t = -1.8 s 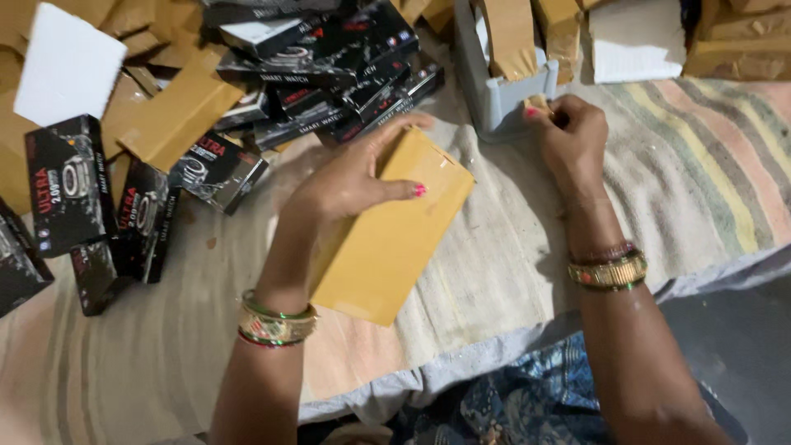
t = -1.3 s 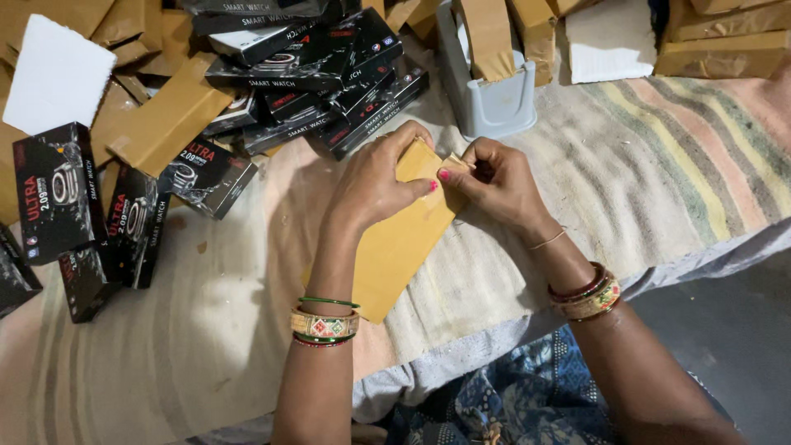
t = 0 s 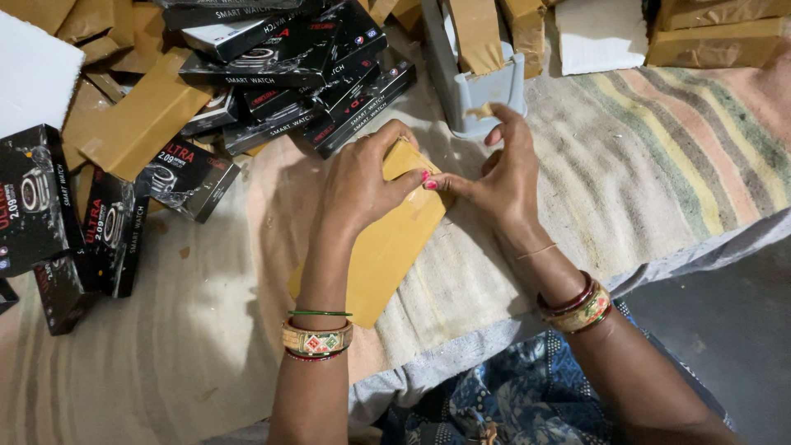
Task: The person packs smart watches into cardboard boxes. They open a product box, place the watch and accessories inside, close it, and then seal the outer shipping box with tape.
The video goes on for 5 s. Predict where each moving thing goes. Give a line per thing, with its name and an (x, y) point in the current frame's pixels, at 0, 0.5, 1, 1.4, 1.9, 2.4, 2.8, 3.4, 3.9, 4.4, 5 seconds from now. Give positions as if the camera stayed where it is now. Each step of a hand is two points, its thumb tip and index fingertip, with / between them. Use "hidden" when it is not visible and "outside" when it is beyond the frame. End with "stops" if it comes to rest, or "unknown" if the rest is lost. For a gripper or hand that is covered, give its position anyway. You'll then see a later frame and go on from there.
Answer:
piece of brown tape: (480, 111) (439, 173) (453, 142) (444, 174) (470, 160) (453, 167) (439, 173) (443, 177) (426, 184) (410, 189) (402, 184)
left hand: (424, 173)/(409, 143) (427, 169)/(411, 140) (429, 172)/(412, 145) (428, 161)/(413, 142) (434, 173)/(411, 147) (433, 175)/(411, 146) (433, 179)/(413, 146) (432, 178)/(417, 144) (426, 173)/(405, 141) (398, 187)/(396, 151) (352, 290)/(298, 266)
right hand: (436, 181)/(480, 125) (444, 179)/(445, 180) (432, 184)/(464, 139) (446, 179)/(455, 182) (435, 185)/(480, 168) (445, 190)/(449, 170) (437, 188)/(450, 176) (480, 162)/(522, 144) (438, 186)/(434, 158) (436, 190)/(438, 184) (343, 276)/(318, 233)

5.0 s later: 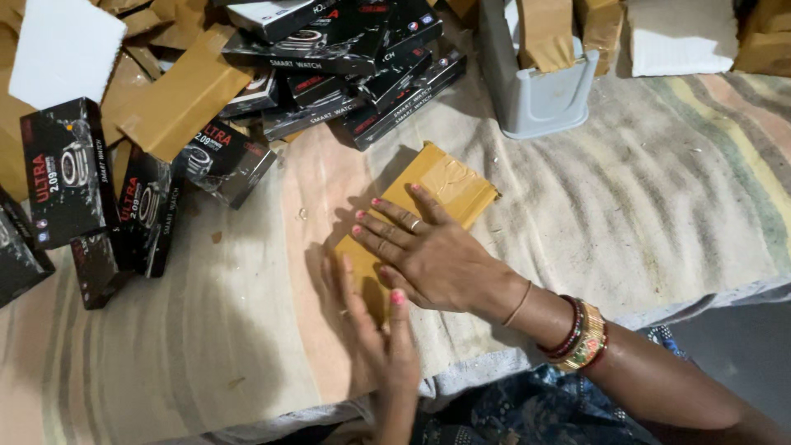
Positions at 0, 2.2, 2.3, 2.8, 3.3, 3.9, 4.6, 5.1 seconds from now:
black smart watch box lid: (334, 40) (334, 40) (334, 40) (329, 45) (287, 38) (424, 171) (427, 141) (440, 151)
left hand: (395, 289)/(340, 259) (316, 192)/(304, 174) (313, 190)/(303, 174) (328, 166)/(329, 158) (341, 110)/(301, 70) (370, 173)/(387, 133) (398, 164)/(406, 125) (395, 165)/(391, 112)
right hand: (384, 272)/(361, 225) (635, 24)/outside (469, 93)/(447, 76) (356, 89)/(334, 43) (344, 29)/outside (508, 224)/(473, 167) (424, 183)/(400, 93) (449, 189)/(407, 108)

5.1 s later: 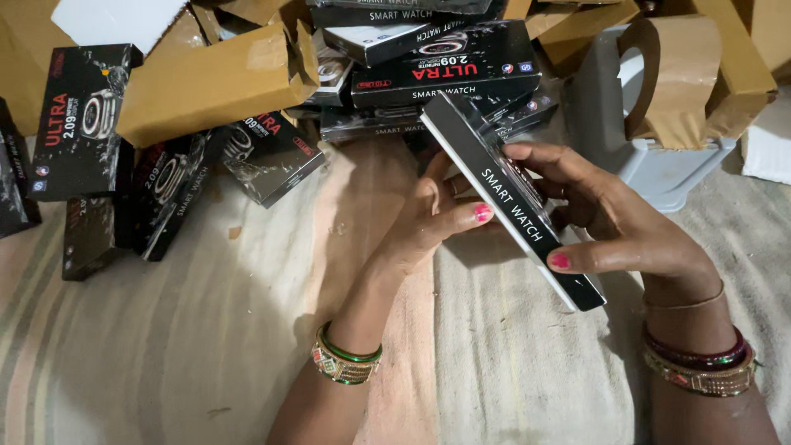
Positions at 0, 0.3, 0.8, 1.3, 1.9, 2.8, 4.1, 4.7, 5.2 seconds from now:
black smart watch box lid: (517, 200) (523, 200) (554, 159) (654, 125) (613, 153) (646, 275) (646, 288) stops
white plastic box tray: (498, 211) (502, 215) (475, 210) (413, 206) (385, 163) (346, 199) (328, 199) (326, 200) (343, 201)
smart watch body: hidden hidden (422, 153) (340, 140) (535, 167) stops
black ribbed watch strap: hidden hidden hidden hidden (441, 208) (441, 208) (380, 196) (377, 198) (374, 182)
black watch strap with buckle: hidden hidden (515, 216) (455, 212) (474, 207) (474, 207) hidden (467, 154) (399, 217)
white paper leaflet: hidden hidden (495, 265) (430, 256) (479, 236) stops
left hand: (482, 210)/(479, 146) (488, 216)/(480, 150) (464, 184)/(473, 176) (375, 158)/(421, 131) (430, 191)/(398, 126) (301, 198)/(341, 133) (269, 190)/(321, 129) (270, 197)/(320, 135) (292, 192)/(338, 129)
right hand: (556, 259)/(514, 150) (564, 257)/(513, 144) (583, 222)/(523, 137) (688, 221)/(625, 104) (650, 232)/(594, 124) (612, 339)/(590, 255) (462, 172)/(473, 157) (468, 182)/(480, 160) (386, 196)/(394, 172)

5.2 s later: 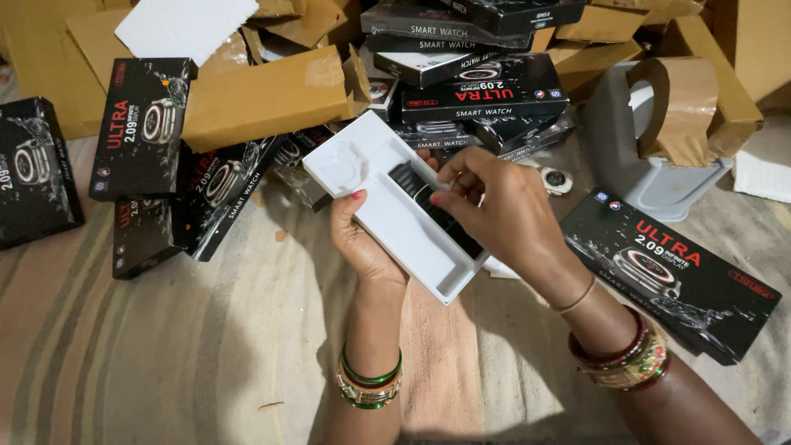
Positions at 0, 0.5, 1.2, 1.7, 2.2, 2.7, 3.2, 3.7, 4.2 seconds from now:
white plastic box tray: (395, 205) (391, 206) (385, 205) (392, 201) (402, 205) (412, 211) (445, 229) stops
smart watch body: (555, 180) (555, 180) (555, 180) (548, 177) (544, 175) (531, 195) (538, 175) (409, 159) (403, 166)
black ribbed watch strap: (414, 192) (404, 187) (401, 182) (403, 180) (412, 186) (421, 190) (456, 213) hidden hidden
black watch strap with buckle: (447, 220) (438, 218) (425, 203) (442, 212) (451, 219) (458, 229) (479, 256) stops
white charging cable: (498, 249) (498, 249) (452, 194) (410, 229) (419, 235) (424, 241) (443, 260) stops
left hand: (355, 194)/(390, 142) (342, 195)/(387, 145) (340, 186)/(377, 142) (333, 186)/(386, 144) (343, 186)/(401, 147) (357, 187)/(413, 154) (392, 176)/(452, 162) (383, 168)/(411, 154) (373, 170)/(410, 157)
right hand: (436, 201)/(443, 181) (515, 218)/(512, 205) (462, 222)/(466, 204) (533, 179)/(542, 161) (529, 191)/(534, 148) (591, 162)/(522, 170) (546, 168)/(537, 149) (412, 150)/(424, 137) (413, 176)/(403, 147)

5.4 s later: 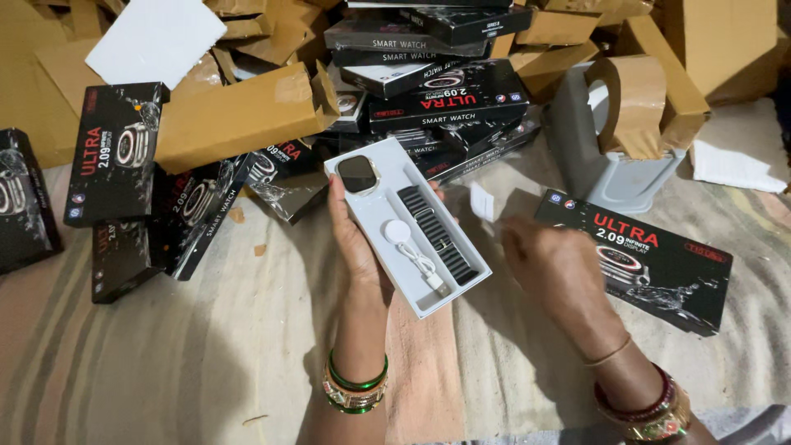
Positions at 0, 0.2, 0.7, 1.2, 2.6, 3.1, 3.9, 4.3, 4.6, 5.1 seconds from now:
black smart watch box lid: (630, 258) (630, 258) (630, 258) (630, 258) (469, 268) (482, 269) (504, 245) (508, 238) (526, 239) (631, 209)
white plastic box tray: (407, 226) (412, 229) (428, 240) (457, 245) hidden hidden hidden hidden hidden hidden
smart watch body: (357, 173) (366, 175) (393, 178) (416, 183) hidden hidden hidden hidden hidden hidden
white charging cable: (413, 255) (420, 259) (444, 284) (449, 275) hidden hidden hidden hidden hidden hidden
white paper leaflet: (483, 205) (485, 167) (435, 233) (477, 250) hidden hidden hidden hidden hidden hidden
brown cardboard shipping box with end flaps: (242, 116) (242, 116) (242, 116) (242, 116) (242, 116) (242, 116) (242, 116) (253, 110) (271, 142) (454, 276)
left hand: (330, 178)/(404, 158) (338, 179)/(405, 159) (365, 185)/(426, 172) (388, 185)/(432, 173) (384, 242)/(432, 208) (389, 207)/(404, 188) (374, 206)/(371, 191) (307, 152)/(282, 54) (329, 178)/(302, 76) (489, 338)/(508, 220)
right hand: (503, 235)/(506, 230) (530, 213)/(526, 189) (467, 228)/(448, 190) (480, 198)/(474, 153) (471, 350)/(498, 235) (496, 340)/(509, 242) (567, 261)/(571, 213) (571, 258)/(571, 214) (590, 259)/(594, 212) (693, 255)/(731, 212)

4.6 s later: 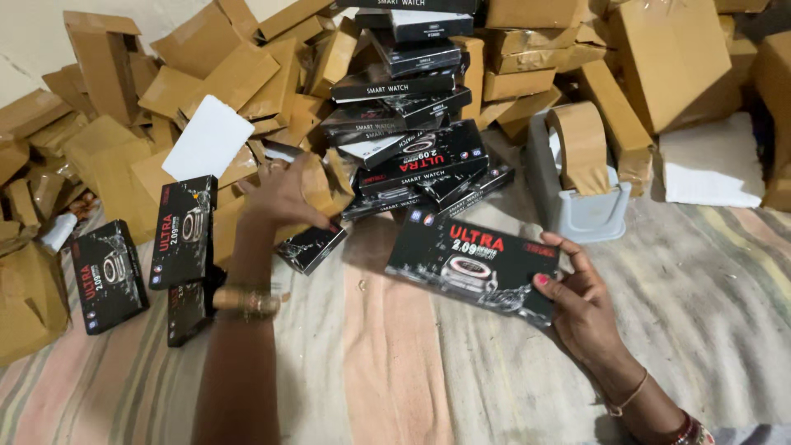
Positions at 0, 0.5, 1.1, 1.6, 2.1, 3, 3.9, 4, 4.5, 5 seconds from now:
black smart watch box lid: (472, 266) (564, 235) (562, 253) (582, 263) (610, 284) (563, 292) (515, 324) (519, 326) (529, 329) hidden
brown cardboard shipping box with end flaps: (279, 205) (418, 301) (417, 304) (419, 306) (417, 308) (414, 311) (435, 320) (439, 322) (449, 313) (446, 310)
left hand: (325, 227)/(301, 151) (461, 353)/(466, 249) (485, 305)/(478, 294) (493, 323)/(474, 272) (491, 340)/(464, 254) (461, 355)/(488, 246) (486, 362)/(506, 252) (488, 363)/(514, 255) (502, 357)/(524, 245) (514, 343)/(507, 261)
right hand: (541, 278)/(545, 235) (631, 269)/(664, 226) (634, 272)/(665, 234) (646, 281)/(684, 244) (666, 293)/(705, 250) (609, 268)/(615, 227) (510, 322)/(517, 316) (511, 317)/(512, 321) (516, 308)/(509, 309) (543, 287)/(537, 270)

